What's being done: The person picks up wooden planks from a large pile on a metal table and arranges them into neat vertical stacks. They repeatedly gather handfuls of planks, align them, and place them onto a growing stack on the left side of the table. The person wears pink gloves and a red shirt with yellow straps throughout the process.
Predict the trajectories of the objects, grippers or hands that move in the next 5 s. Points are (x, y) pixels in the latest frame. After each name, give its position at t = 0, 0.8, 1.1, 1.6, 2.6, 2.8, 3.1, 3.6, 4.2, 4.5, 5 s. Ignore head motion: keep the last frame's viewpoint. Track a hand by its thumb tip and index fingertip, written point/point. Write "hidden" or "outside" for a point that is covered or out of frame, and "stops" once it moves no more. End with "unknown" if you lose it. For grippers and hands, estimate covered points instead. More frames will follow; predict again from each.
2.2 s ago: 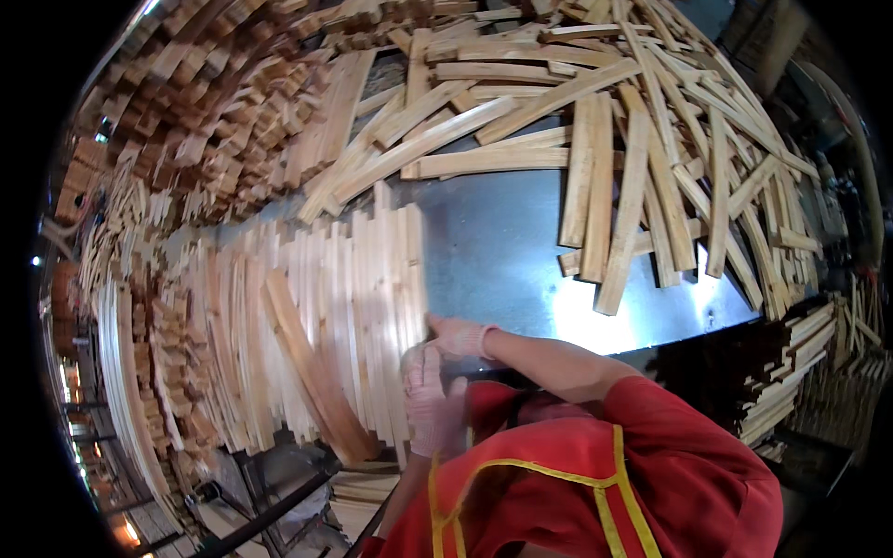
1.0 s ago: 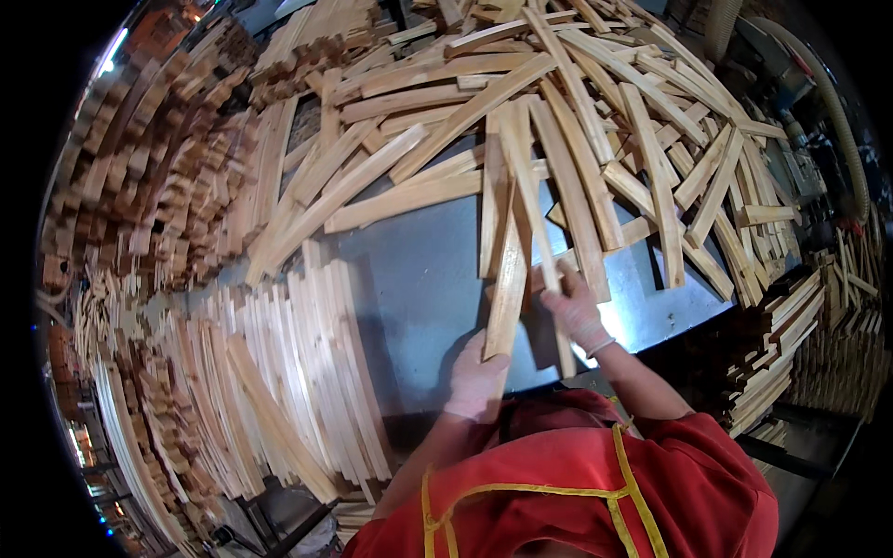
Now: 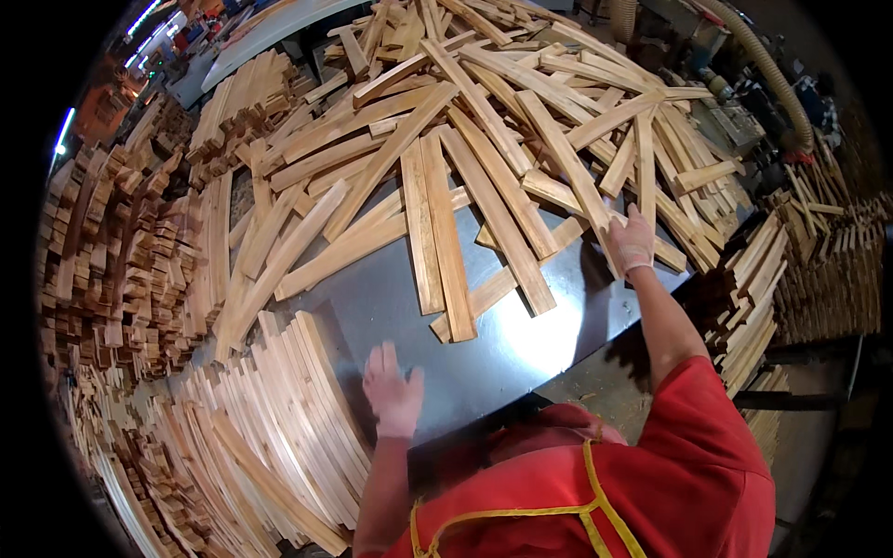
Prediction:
wooden plank: (575, 177) (389, 372) (331, 393) (330, 402) (330, 402) hidden hidden hidden hidden hidden hidden
wooden plank: (645, 174) (420, 347) (343, 380) (341, 390) (341, 390) hidden hidden hidden hidden hidden hidden
wooden plank: (608, 123) (608, 123) (608, 123) (543, 205) (373, 388) (344, 398) (346, 397) (346, 397) (346, 397) hidden hidden
wooden plank: (600, 216) (600, 216) (600, 216) (600, 216) (409, 366) (356, 385) (358, 389) (358, 389) (358, 389) hidden hidden
wooden plank: (420, 226) (420, 226) (420, 226) (420, 226) (420, 226) (420, 226) (420, 226) (445, 253) (395, 368) (362, 381) (358, 390)
wooden plank: (446, 237) (446, 237) (446, 237) (446, 237) (446, 237) (446, 237) (469, 253) (471, 241) (412, 353) (370, 381) (370, 381)
wooden plank: hidden hidden hidden (485, 206) (485, 206) (485, 206) (485, 206) (481, 211) (441, 275) (441, 275) (443, 244)
left hand: (416, 370)/(388, 344) (434, 458)/(429, 459) (414, 467)/(377, 455) (458, 423)/(430, 395) (427, 464)/(404, 450) (433, 466)/(398, 450) (443, 428)/(414, 406) (459, 270)/(454, 264) (441, 433)/(420, 423) (430, 438)/(396, 421) (475, 355)/(433, 329)
right hand: (604, 223)/(623, 206) (462, 404)/(464, 358) (390, 444)/(385, 411) (532, 262)/(549, 229) (406, 371)/(423, 355) (374, 406)/(382, 386) (478, 281)/(486, 252) (477, 226)/(486, 219) (466, 436)/(458, 394) (431, 408)/(420, 395) (609, 251)/(633, 235)

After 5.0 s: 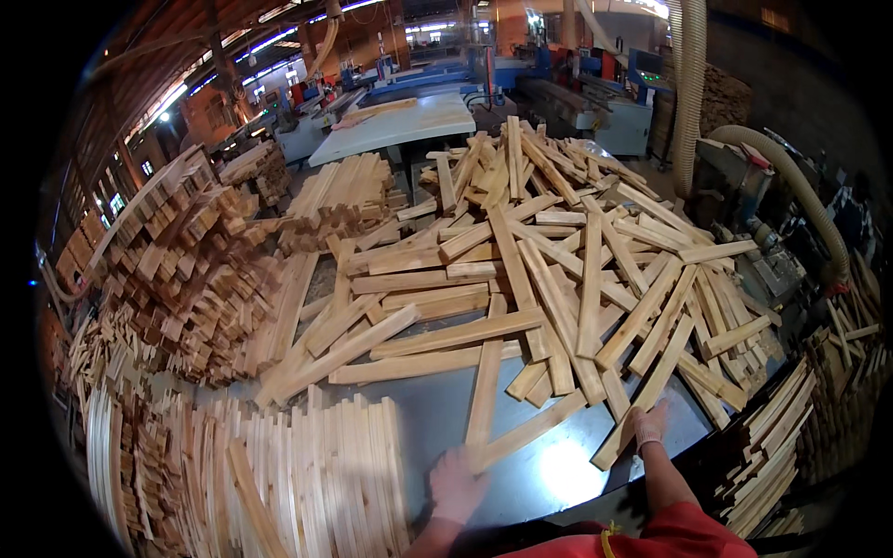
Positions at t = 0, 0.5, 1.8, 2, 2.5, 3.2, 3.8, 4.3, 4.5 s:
wooden plank: (484, 384) (472, 437) (393, 470) (394, 473) hidden hidden hidden hidden hidden
wooden plank: (649, 391) (624, 386) (406, 472) (406, 475) hidden hidden hidden hidden hidden
wooden plank: (453, 335) (453, 335) (424, 369) (458, 416) (420, 484) (420, 484) (420, 484) hidden hidden
wooden plank: (530, 430) (530, 430) (530, 430) (530, 430) (521, 439) (550, 449) (480, 462) (419, 486) (425, 473)
wooden plank: hidden hidden hidden hidden (538, 317) (557, 310) (544, 420) (455, 478) (439, 464)
left hand: (488, 480)/(458, 449) (449, 519)/(452, 493) (428, 532)/(414, 508) (432, 529)/(412, 507) (436, 521)/(416, 495) (514, 513)/(504, 484) (495, 527)/(490, 506) (482, 532)/(451, 512) (460, 523)/(434, 497)
right hand: (634, 409)/(660, 395) (607, 410)/(605, 403) (483, 402)/(478, 383) (477, 477)/(475, 457) (488, 467)/(483, 452) (573, 379)/(568, 334) (545, 496)/(555, 458) (464, 500)/(471, 476) (458, 452)/(455, 436)

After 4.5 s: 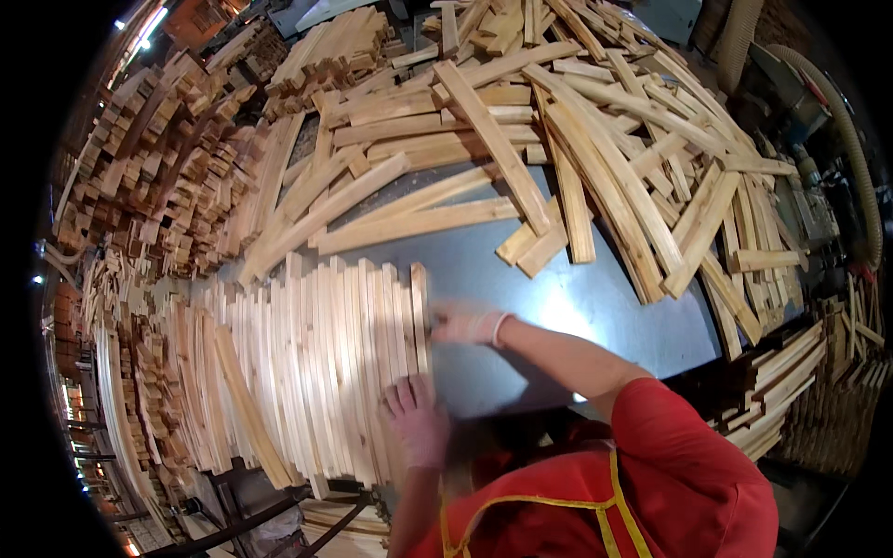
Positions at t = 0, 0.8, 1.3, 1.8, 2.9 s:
wooden plank: (420, 339) (406, 352) hidden hidden hidden
wooden plank: (494, 146) (429, 349) (427, 348) hidden hidden
wooden plank: (608, 202) (608, 202) (556, 220) (441, 332) (424, 340)
wooden plank: (572, 188) (572, 188) (572, 188) (572, 188) (440, 337)
left hand: (440, 408)/(412, 377) (446, 400)/(421, 366) (441, 400)/(424, 366) (463, 393)/(434, 372) (457, 407)/(440, 378)
right hand: (441, 326)/(441, 306) (478, 415)/(471, 395) (598, 283)/(609, 249) (487, 397)/(484, 370) (596, 100)/(600, 92)

